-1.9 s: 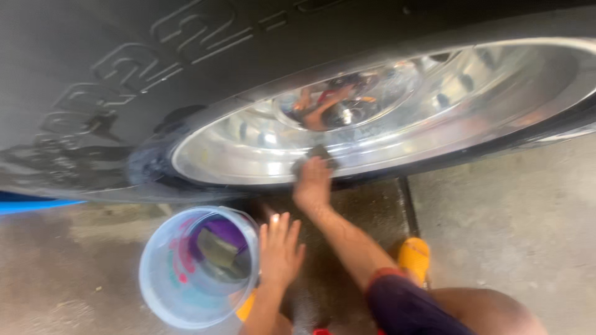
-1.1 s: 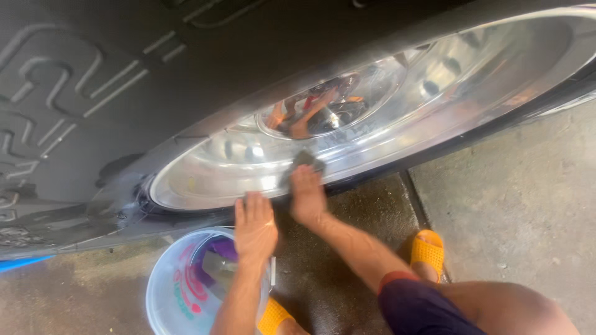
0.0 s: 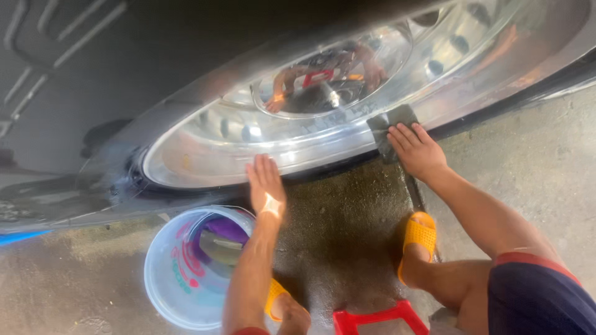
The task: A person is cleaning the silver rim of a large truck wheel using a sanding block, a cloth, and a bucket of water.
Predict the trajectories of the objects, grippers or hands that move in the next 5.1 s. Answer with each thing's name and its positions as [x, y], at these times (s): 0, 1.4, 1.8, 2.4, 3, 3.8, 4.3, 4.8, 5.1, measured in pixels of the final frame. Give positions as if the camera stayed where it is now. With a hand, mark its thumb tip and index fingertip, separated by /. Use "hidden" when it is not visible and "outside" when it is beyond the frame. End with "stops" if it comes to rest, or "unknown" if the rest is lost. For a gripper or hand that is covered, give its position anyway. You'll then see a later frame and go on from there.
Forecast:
dark grey sandpaper sheet: [392, 131] [369, 146] [241, 171] [245, 163] [271, 163] [272, 168] [461, 95] [459, 180] [349, 166]
left hand: [276, 188]/[273, 167] [241, 197]/[241, 175] [225, 197]/[225, 173] [230, 200]/[233, 174] [255, 198]/[257, 180] [242, 203]/[241, 181] [427, 199]/[432, 157] [450, 194]/[455, 159] [368, 175]/[345, 157]
right hand: [400, 158]/[386, 139] [370, 164]/[360, 147] [244, 205]/[228, 176] [239, 198]/[235, 167] [266, 196]/[264, 167] [279, 193]/[267, 172] [458, 141]/[455, 120] [472, 179]/[471, 167] [454, 193]/[450, 173]

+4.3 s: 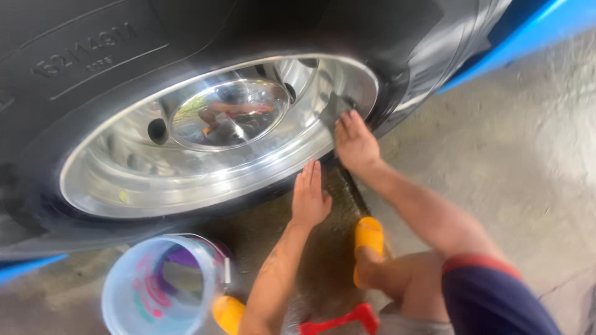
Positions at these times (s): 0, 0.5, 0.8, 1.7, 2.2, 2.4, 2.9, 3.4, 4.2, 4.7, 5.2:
dark grey sandpaper sheet: [338, 114] [351, 179] [264, 180] [347, 138] [365, 114] [316, 141] [368, 102] [317, 148] [346, 132] [310, 156] [378, 119]
left hand: [325, 198]/[318, 163] [348, 191]/[343, 162] [282, 186]/[262, 173] [353, 152]/[341, 121] [370, 130]/[354, 108] [325, 164]/[320, 142] [391, 112]/[361, 91] [337, 168]/[321, 143] [377, 150]/[351, 129] [322, 179]/[321, 157] [383, 119]/[368, 96]
right hand: [343, 148]/[340, 133] [356, 177]/[352, 167] [354, 190]/[349, 175] [368, 206]/[370, 204] [358, 203]/[359, 198] [349, 185]/[351, 178] [382, 64]/outside [362, 83]/[396, 49] [365, 82]/[400, 48] [364, 84]/[398, 55] [367, 85]/[404, 50]

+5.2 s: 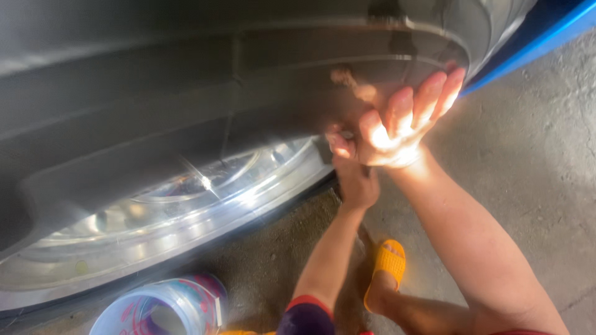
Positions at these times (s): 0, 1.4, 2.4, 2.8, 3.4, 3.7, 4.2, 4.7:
dark grey sandpaper sheet: [359, 163] [239, 233] [209, 257] [288, 272] [248, 229] [240, 219] [47, 334] [184, 245]
left hand: [365, 164]/[347, 136] [257, 253]/[244, 238] [228, 269]/[223, 247] [271, 278]/[271, 269] outside outside outside outside
right hand: [335, 148]/[370, 121] [325, 137]/[370, 111] [344, 134]/[410, 100] [301, 215]/[318, 174] [267, 250]/[250, 231] [245, 243]/[238, 220] outside/[40, 323] [193, 266]/[186, 255]

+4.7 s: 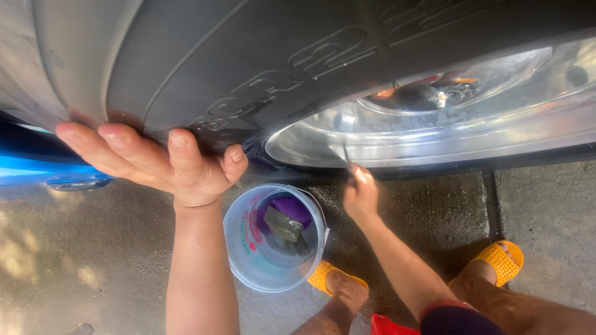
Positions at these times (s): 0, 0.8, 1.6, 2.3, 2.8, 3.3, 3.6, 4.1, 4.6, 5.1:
dark grey sandpaper sheet: [348, 163] [309, 143] [287, 160] [357, 165] [290, 155] [267, 163] [312, 159] [327, 164] [333, 160] [319, 166]
left hand: [238, 161]/[175, 145] [240, 166]/[181, 155] [236, 166]/[175, 154] [242, 164]/[183, 151] [239, 165]/[176, 154] [239, 165]/[173, 157] [233, 166]/[169, 155] [236, 168]/[180, 153] stops
right hand: [350, 186]/[346, 173] [304, 147]/[301, 164] [283, 164]/[280, 166] [356, 172]/[368, 158] [297, 164]/[288, 154] [266, 169]/[280, 151] [309, 183]/[294, 167] [323, 184]/[302, 174] [328, 181]/[310, 170] [317, 180]/[299, 173]

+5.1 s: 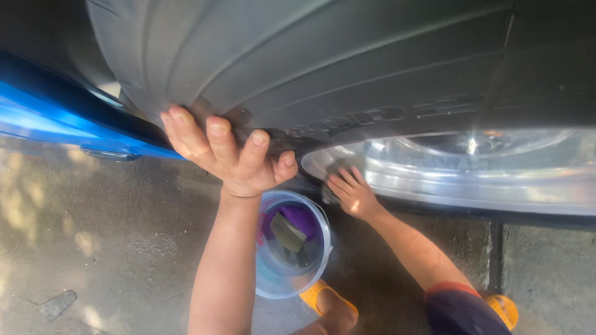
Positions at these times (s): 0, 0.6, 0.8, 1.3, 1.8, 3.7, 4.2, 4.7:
dark grey sandpaper sheet: [341, 179] [359, 176] [318, 166] [365, 193] [399, 181] [348, 150] [342, 145] [418, 164]
left hand: [288, 162]/[257, 140] [286, 163]/[252, 141] [284, 162]/[250, 139] [285, 163]/[250, 140] [291, 162]/[251, 144] [265, 162]/[212, 141] [268, 164]/[215, 137] [279, 161]/[235, 137]
right hand: [336, 192]/[320, 182] [354, 194]/[335, 181] [317, 188]/[305, 174] [356, 210]/[343, 195] [400, 196]/[379, 178] [349, 141]/[351, 123] [350, 138]/[349, 140] [417, 149]/[415, 128]

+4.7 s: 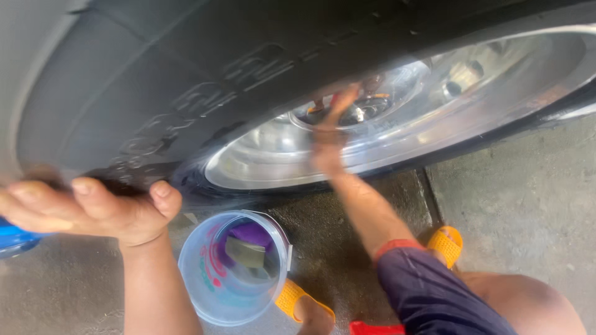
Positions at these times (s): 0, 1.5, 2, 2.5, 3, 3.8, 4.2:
dark grey sandpaper sheet: [324, 144] [325, 141] [259, 145] [325, 135] [387, 124] [358, 132] [344, 137]
left hand: [158, 193]/[76, 188] [149, 201]/[66, 203] [155, 197]/[66, 195] [260, 267]/[256, 275] [267, 234]/[271, 245] [264, 188]/[262, 173] [256, 170]/[255, 150]
right hand: [319, 131]/[309, 113] [311, 144]/[301, 134] [263, 155]/[258, 137] [319, 157]/[320, 138] [373, 142]/[370, 127] [326, 142]/[345, 122] [323, 159]/[325, 124]

